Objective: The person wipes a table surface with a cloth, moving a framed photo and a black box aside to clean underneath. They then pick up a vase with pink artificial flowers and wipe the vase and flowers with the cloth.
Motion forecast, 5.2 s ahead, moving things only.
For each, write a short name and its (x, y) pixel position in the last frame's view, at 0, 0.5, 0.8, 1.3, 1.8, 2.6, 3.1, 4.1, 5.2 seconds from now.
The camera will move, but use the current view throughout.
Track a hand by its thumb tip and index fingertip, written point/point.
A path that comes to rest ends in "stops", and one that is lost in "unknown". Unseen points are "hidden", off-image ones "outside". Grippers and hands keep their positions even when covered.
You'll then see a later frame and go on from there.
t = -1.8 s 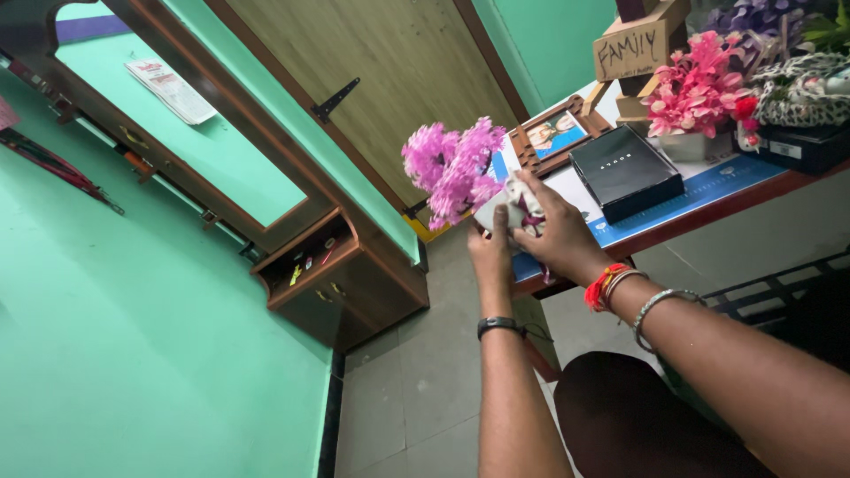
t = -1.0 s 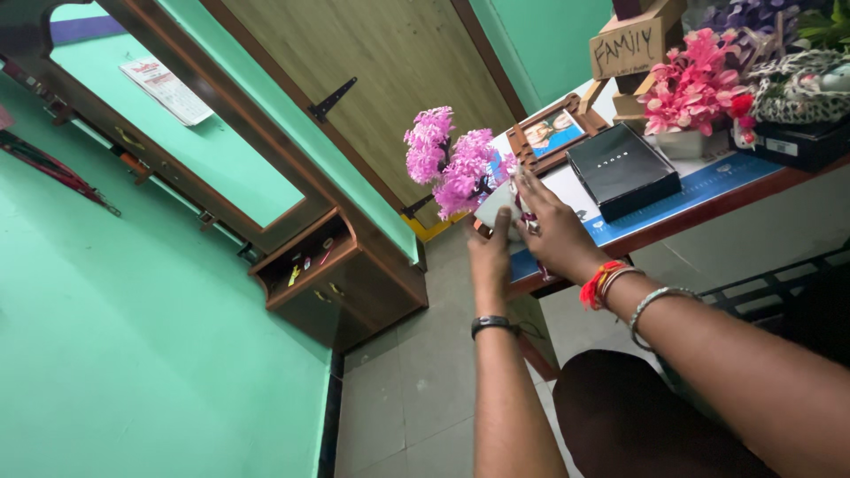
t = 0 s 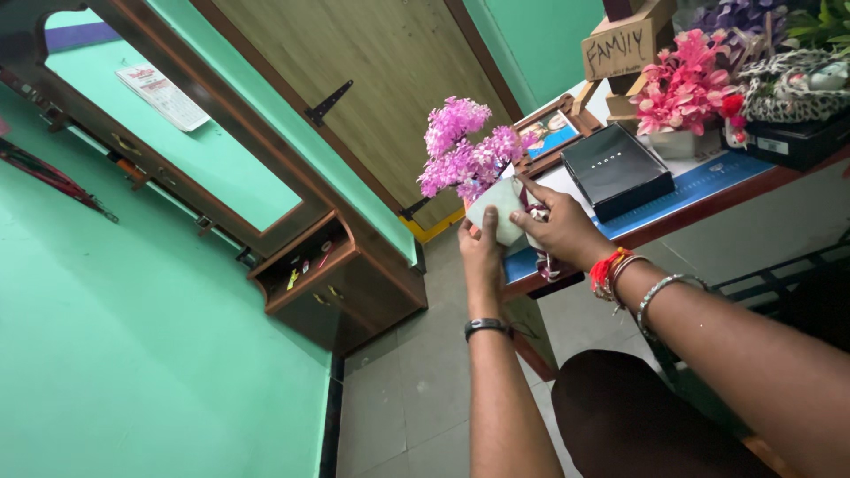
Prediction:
right hand: (513, 217)/(516, 174) (502, 233)/(524, 176) (512, 227)/(522, 176) (502, 232)/(521, 179) (513, 218)/(523, 175) (519, 212)/(522, 173) (513, 216)/(524, 174) (511, 212)/(523, 175) (522, 207)/(516, 175)

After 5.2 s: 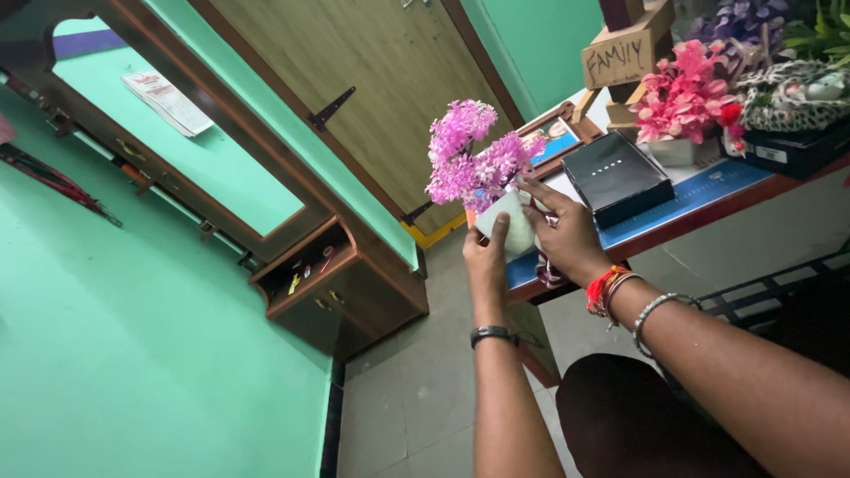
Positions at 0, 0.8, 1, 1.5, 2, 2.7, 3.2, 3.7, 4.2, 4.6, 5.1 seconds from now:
white vase with pink artificial flowers: (482, 174) (472, 178) (474, 173) (475, 178) (467, 185) (483, 179) (503, 169) (502, 156) (498, 169) (501, 172) (499, 163)
white and maroon patterned cloth: (546, 226) (494, 225) (505, 221) (542, 309) (546, 270) (545, 253) (484, 233) (472, 225) (465, 235) (482, 237) (540, 264)
left hand: (500, 217)/(492, 213) (469, 214)/(468, 216) (470, 214)/(469, 214) (471, 216)/(469, 215) (491, 215)/(467, 218) (524, 220)/(457, 220) (501, 228)/(495, 214) (518, 235)/(509, 226) (512, 235)/(514, 229) (484, 230)/(497, 227) (526, 221)/(472, 210)
right hand: (522, 211)/(516, 180) (495, 231)/(483, 202) (511, 257)/(495, 222) (513, 253)/(496, 217) (520, 191)/(518, 175) (546, 250)/(549, 234) (502, 258)/(483, 241) (479, 247)/(489, 234) (473, 259)/(468, 228) (492, 252)/(484, 229) (535, 239)/(521, 231)

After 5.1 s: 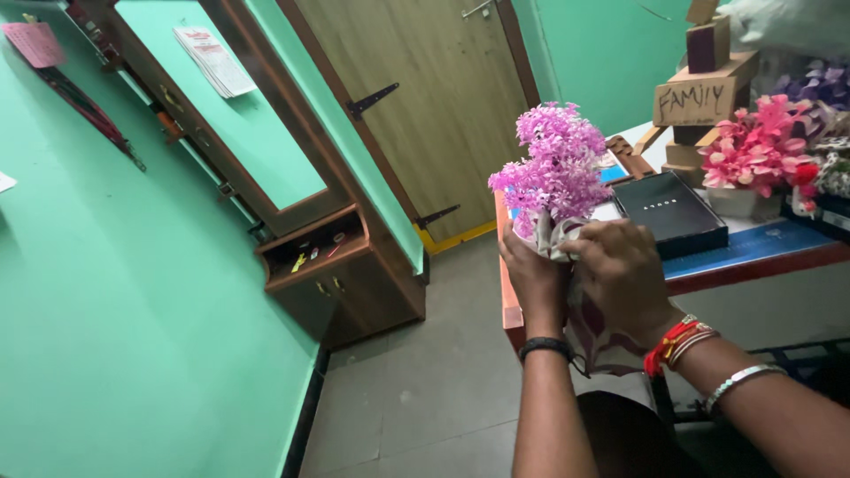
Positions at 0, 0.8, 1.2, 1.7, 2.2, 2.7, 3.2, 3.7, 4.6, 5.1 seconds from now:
white vase with pink artificial flowers: (550, 179) (540, 181) (544, 180) (562, 183) (588, 176) (554, 179) (550, 189) (540, 185) (549, 185) (560, 183)
white and maroon patterned cloth: (579, 285) (640, 252) (547, 248) (626, 341) (618, 333) (605, 351) (599, 331) (595, 314) (607, 348) (597, 343)
left hand: (564, 242)/(512, 220) (579, 234)/(512, 225) (552, 240)/(517, 220) (562, 237)/(521, 217) (556, 243)/(527, 225) (538, 238)/(523, 231) (547, 244)/(521, 229) (561, 246)/(528, 225) stops
right hand: (578, 260)/(567, 249) (647, 239)/(666, 226) (562, 263)/(554, 232) (550, 252)/(544, 235) (534, 234)/(541, 220) (522, 240)/(527, 233) (558, 267)/(543, 262) (573, 259)/(567, 246) (541, 252)/(540, 247) (543, 251)/(547, 250)

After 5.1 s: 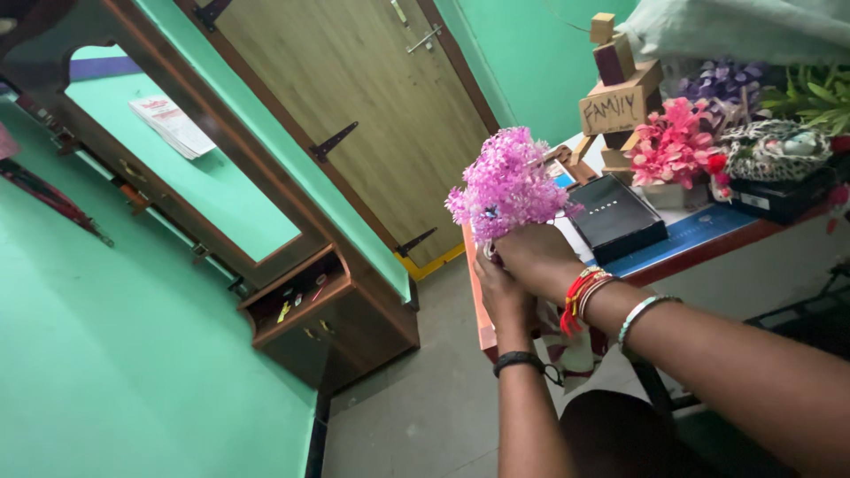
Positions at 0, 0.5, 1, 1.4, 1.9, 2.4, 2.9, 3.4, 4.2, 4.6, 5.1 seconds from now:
white vase with pink artificial flowers: (510, 194) (500, 200) (508, 182) (487, 193) (489, 189) (489, 183) (492, 185) (489, 188) stops
white and maroon patterned cloth: (567, 339) (570, 330) (565, 334) (562, 324) (549, 298) (559, 309) (568, 312) (547, 275) (576, 222) (551, 268) (534, 247)
left hand: (525, 254)/(486, 238) (517, 253)/(485, 244) (517, 249)/(484, 237) (520, 245)/(496, 238) (519, 252)/(477, 240) (510, 247)/(481, 238) (508, 242)/(480, 235) (525, 246)/(480, 235) (516, 236)/(480, 235) (533, 239)/(481, 238) (532, 247)/(481, 237)
right hand: (504, 259)/(509, 257) (525, 267)/(510, 252) (502, 251)/(501, 240) (516, 262)/(484, 239) (522, 235)/(522, 227) (509, 253)/(502, 225) (497, 248)/(499, 239) (535, 258)/(546, 239) (507, 237)/(507, 231) (518, 225)/(543, 213) (539, 229)/(529, 209)

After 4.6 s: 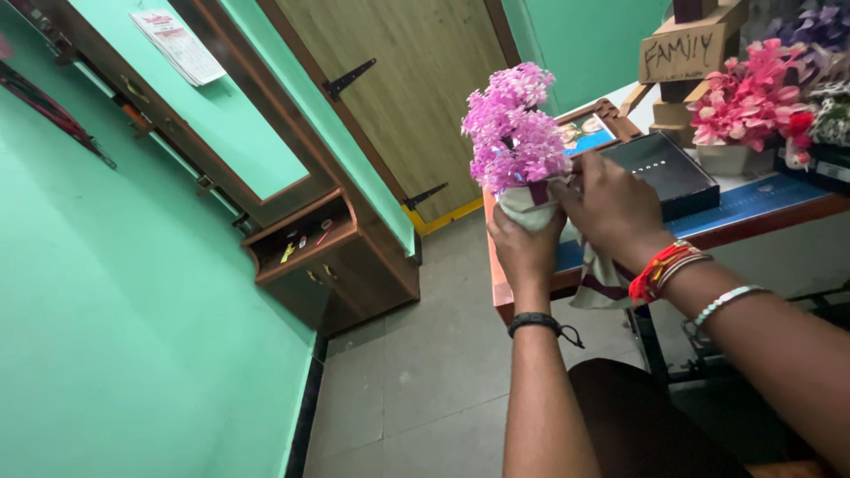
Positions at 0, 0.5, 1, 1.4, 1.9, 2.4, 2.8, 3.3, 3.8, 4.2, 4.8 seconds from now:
white vase with pink artificial flowers: (518, 143) (518, 145) (530, 140) (532, 140) (559, 141) (570, 144) (563, 140) (509, 163) (520, 168) (543, 170) (516, 170)
white and maroon patterned cloth: (584, 239) (570, 214) (539, 202) (518, 200) (535, 181) (537, 180) (544, 193) (558, 182) (528, 224) (546, 228) (548, 269)
left hand: (565, 208)/(507, 202) (562, 216)/(508, 200) (540, 212)/(502, 201) (547, 215)/(501, 201) (558, 215)/(513, 199) (555, 228)/(515, 201) (543, 214)/(508, 201) (538, 216)/(511, 204) (550, 230)/(521, 212) (560, 233)/(514, 205) (512, 228)/(532, 232)
right hand: (555, 189)/(583, 179) (579, 195)/(571, 173) (532, 210)/(536, 186) (517, 197)/(522, 184) (539, 191)/(553, 193) (554, 198)/(543, 173) (532, 201)/(542, 182) (511, 225)/(515, 220) (540, 227)/(519, 220) (563, 235)/(548, 213) (574, 273)/(561, 267)

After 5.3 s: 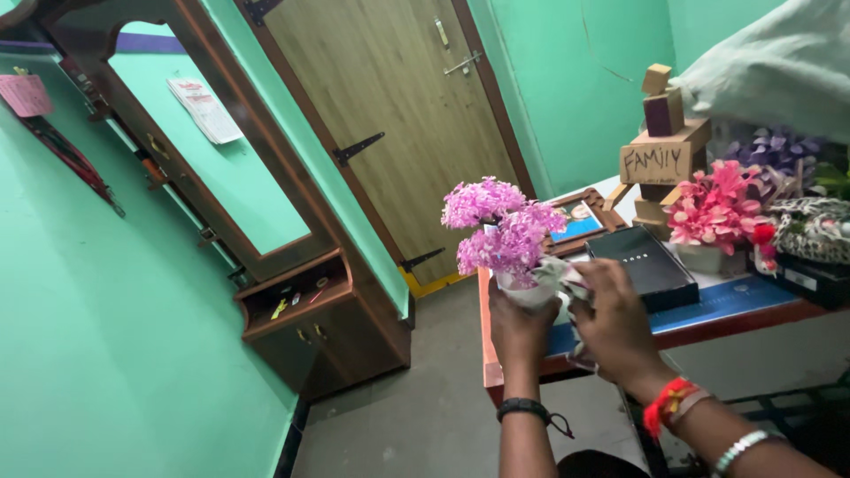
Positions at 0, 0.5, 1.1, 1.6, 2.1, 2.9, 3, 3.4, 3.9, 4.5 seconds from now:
white vase with pink artificial flowers: (509, 240) (503, 233) (503, 236) (495, 246) (491, 261) (520, 252) (535, 254) (537, 258) (523, 260) (484, 242)
white and maroon patterned cloth: (568, 288) (562, 279) (554, 297) (555, 307) (552, 323) (580, 344) (590, 349) (581, 338) (569, 326) (557, 311)
left hand: (556, 302)/(504, 275) (541, 292)/(489, 268) (536, 280)/(500, 273) (508, 281)/(490, 279) (497, 286)/(480, 285) (548, 291)/(508, 269) (545, 288)/(515, 268) (541, 294)/(514, 273) (542, 291)/(511, 274) (538, 289)/(484, 276)
right hand: (573, 299)/(574, 266) (574, 278)/(576, 264) (558, 295)/(546, 262) (553, 307)/(540, 284) (544, 303)/(539, 283) (542, 284)/(540, 278) (537, 293)/(553, 267) (533, 285)/(545, 266) (539, 284)/(540, 270) (550, 268)/(544, 277)

